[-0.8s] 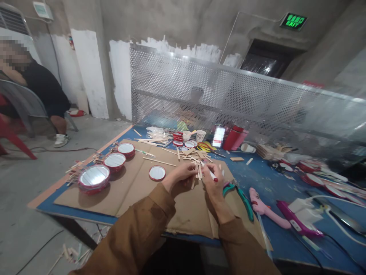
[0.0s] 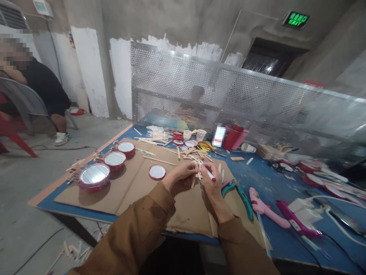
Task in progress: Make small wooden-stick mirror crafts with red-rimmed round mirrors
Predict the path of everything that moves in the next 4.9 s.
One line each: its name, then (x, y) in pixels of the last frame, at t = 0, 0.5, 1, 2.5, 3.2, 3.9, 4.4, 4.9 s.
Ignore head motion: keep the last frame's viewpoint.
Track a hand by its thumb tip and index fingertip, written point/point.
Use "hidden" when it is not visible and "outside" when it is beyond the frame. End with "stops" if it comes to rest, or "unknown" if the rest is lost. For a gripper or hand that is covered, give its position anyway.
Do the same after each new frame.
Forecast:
white marker with red end: (209, 174) (210, 174) (209, 174) (214, 168) (196, 168) (202, 170) (208, 172) (206, 172)
left hand: (203, 170)/(198, 174) (203, 170)/(197, 174) (203, 170)/(196, 174) (196, 170)/(195, 173) (195, 169)/(194, 172) (195, 168)/(193, 171) (200, 168)/(197, 173) (199, 168)/(196, 172)
right hand: (202, 166)/(201, 168) (202, 166)/(202, 168) (201, 166)/(200, 168) (209, 167)/(210, 163) (198, 168)/(193, 163) unknown

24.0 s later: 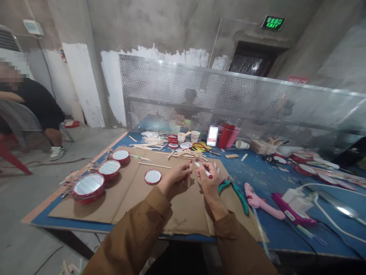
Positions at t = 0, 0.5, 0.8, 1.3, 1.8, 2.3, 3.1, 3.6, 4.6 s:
white marker with red end: (205, 170) (203, 170) (200, 171) (202, 171) (200, 167) (201, 167) (213, 157) hidden hidden
small wooden stick piece: (189, 177) (189, 177) (189, 177) (188, 177) (186, 172) (188, 173) (185, 171) stops
small white tube: (218, 173) (218, 173) (218, 173) (218, 173) (218, 173) (218, 173) (218, 173) (218, 173) (208, 163)
right hand: (201, 165)/(199, 167) (198, 166)/(197, 168) (196, 167)/(195, 170) (197, 167)/(196, 170) (197, 165)/(195, 164) (199, 164)/(196, 161) (207, 156)/(209, 153) (219, 168)/(218, 169) (206, 161)/(204, 159)

